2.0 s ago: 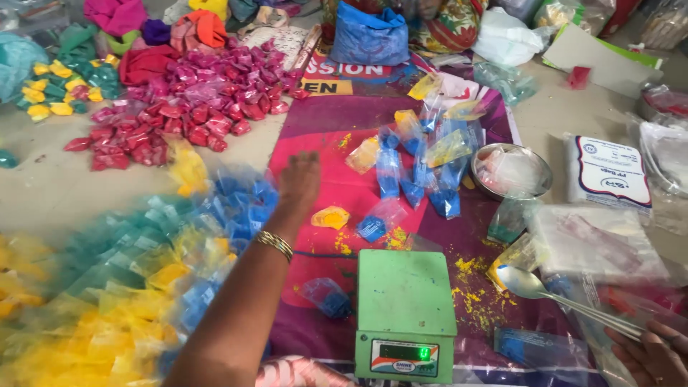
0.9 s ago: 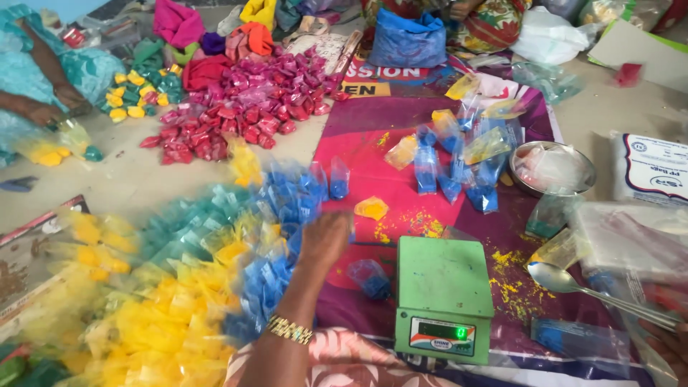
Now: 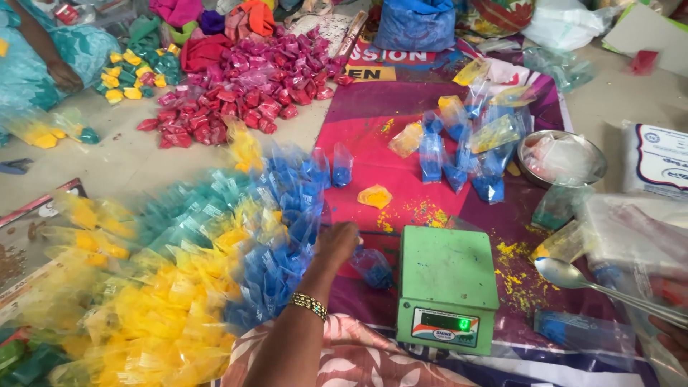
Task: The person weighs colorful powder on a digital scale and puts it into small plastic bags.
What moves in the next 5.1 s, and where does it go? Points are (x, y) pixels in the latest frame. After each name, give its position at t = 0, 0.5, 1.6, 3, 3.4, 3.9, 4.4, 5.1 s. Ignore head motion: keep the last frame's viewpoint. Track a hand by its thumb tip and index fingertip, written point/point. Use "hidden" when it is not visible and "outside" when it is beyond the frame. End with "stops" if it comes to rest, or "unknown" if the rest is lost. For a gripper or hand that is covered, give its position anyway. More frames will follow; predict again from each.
metal spoon: (591, 285) (594, 283) (623, 280) outside (644, 288) (462, 242) (441, 248) (492, 244)
small bag of blue powder: (354, 239) (364, 238) (445, 249) (436, 243) stops
left hand: (361, 241)/(356, 232) (357, 227)/(358, 227) (454, 252)/(460, 230) (539, 386)/(545, 376) (429, 306)/(430, 287) (418, 285)/(408, 255) (422, 283)/(408, 252) (425, 280)/(410, 249)
right hand: (666, 332)/(657, 307) outside/(683, 316) outside outside outside (501, 238)/(500, 224) (474, 241)/(473, 229) (576, 264)/(572, 256)

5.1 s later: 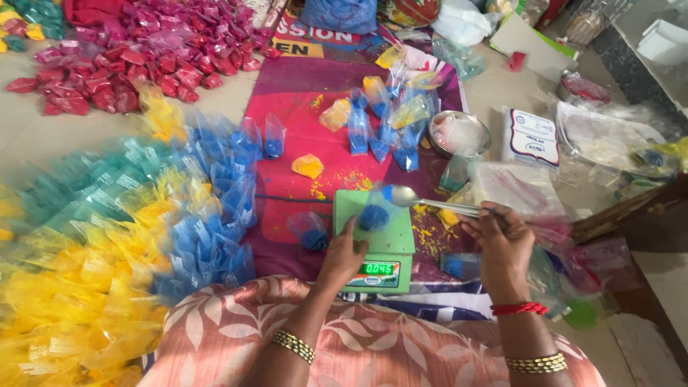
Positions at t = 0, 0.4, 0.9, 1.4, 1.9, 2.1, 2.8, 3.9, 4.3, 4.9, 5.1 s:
metal spoon: (426, 202) (534, 246) (538, 286) (557, 261) (425, 188) (385, 192) (388, 196) (464, 206) (563, 272) (527, 280) (525, 277)
left hand: (368, 242)/(354, 216) (358, 240)/(346, 218) (357, 244)/(348, 223) (352, 237)/(342, 216) (358, 241)/(353, 223) (359, 240)/(354, 223) (360, 240)/(351, 218) (358, 238)/(348, 215) (350, 240)/(342, 218) stops
right hand: (484, 211)/(481, 206) (610, 281)/(606, 273) (574, 299)/(575, 289) (625, 295)/(625, 290) (488, 195)/(487, 184) (418, 192)/(416, 180) (416, 192)/(413, 183) (528, 230)/(527, 223) (632, 307)/(633, 299) (563, 294)/(560, 285) (567, 294)/(565, 286)

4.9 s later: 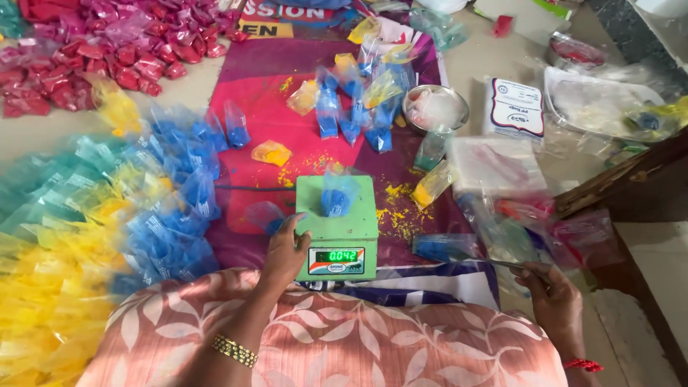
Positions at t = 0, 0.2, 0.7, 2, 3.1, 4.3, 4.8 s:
metal spoon: (492, 261) (489, 259) (522, 227) (327, 188) (511, 259) (453, 214) (450, 221)
small bag of blue powder: (337, 197) (337, 197) (337, 197) (337, 197) (337, 197) (360, 187) (270, 119)
left hand: (308, 233)/(304, 213) (307, 232)/(302, 212) (302, 229)/(301, 217) (307, 224)/(294, 200) (302, 225)/(295, 205) (352, 183)/(352, 177) (259, 99)/(265, 97)
right hand: (527, 275)/(525, 266) (530, 275)/(529, 267) (588, 270)/(590, 261) (364, 184)/(364, 171) (572, 287)/(576, 280) (548, 229)/(548, 226) unknown

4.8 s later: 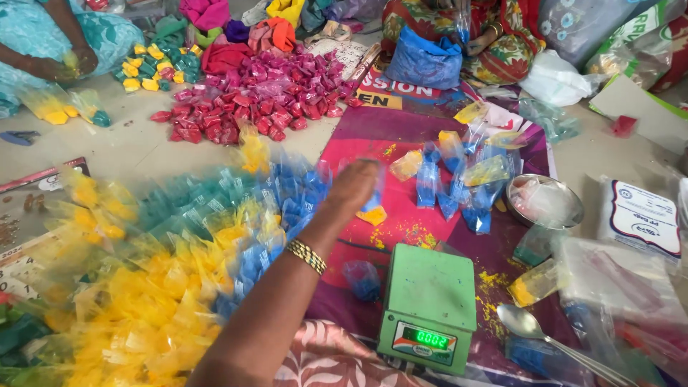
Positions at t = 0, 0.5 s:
small bag of blue powder: (372, 195) (326, 198)
left hand: (367, 176)/(372, 175) (372, 235)/(364, 233)

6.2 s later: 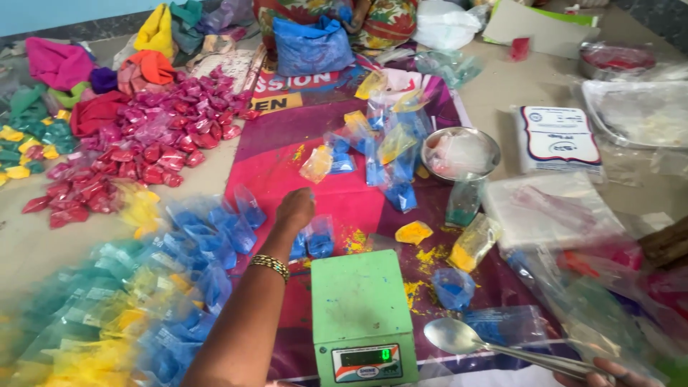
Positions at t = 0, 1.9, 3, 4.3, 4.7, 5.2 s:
metal spoon: hidden (506, 311) (509, 305) (513, 329) (513, 326) (515, 320)
small bag of blue powder: (296, 246) (273, 247) (282, 279) (369, 273) (357, 271) (357, 271)
left hand: (317, 202)/(313, 196) (265, 243)/(263, 236) (276, 278)/(278, 274) (367, 273)/(359, 261) (285, 298)/(287, 292) (295, 310)/(298, 304)

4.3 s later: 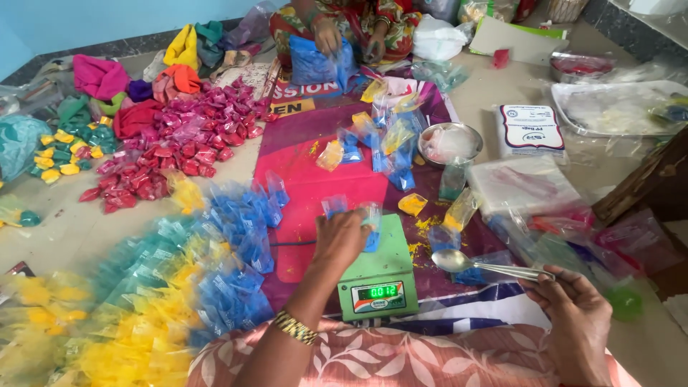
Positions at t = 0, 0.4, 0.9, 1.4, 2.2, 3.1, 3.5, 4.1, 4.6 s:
metal spoon: (478, 266) (478, 265) (479, 259) (569, 267) (507, 267) (492, 276) (493, 275) (514, 281) (529, 245)
left hand: (368, 231)/(361, 223) (301, 258)/(302, 254) (307, 274)/(309, 270) (303, 275)/(305, 272) (451, 292)/(442, 276) (450, 282)/(447, 277) (449, 282)/(446, 275) (449, 284)/(445, 273) (414, 295)/(415, 282)
right hand: (546, 278)/(546, 270) (546, 278)/(546, 271) (548, 277)/(550, 269) (625, 277)/(630, 271) (550, 266)/(549, 259) (539, 277)/(534, 272) (545, 274)/(541, 270) (562, 286)/(557, 281) (619, 265)/(610, 259)

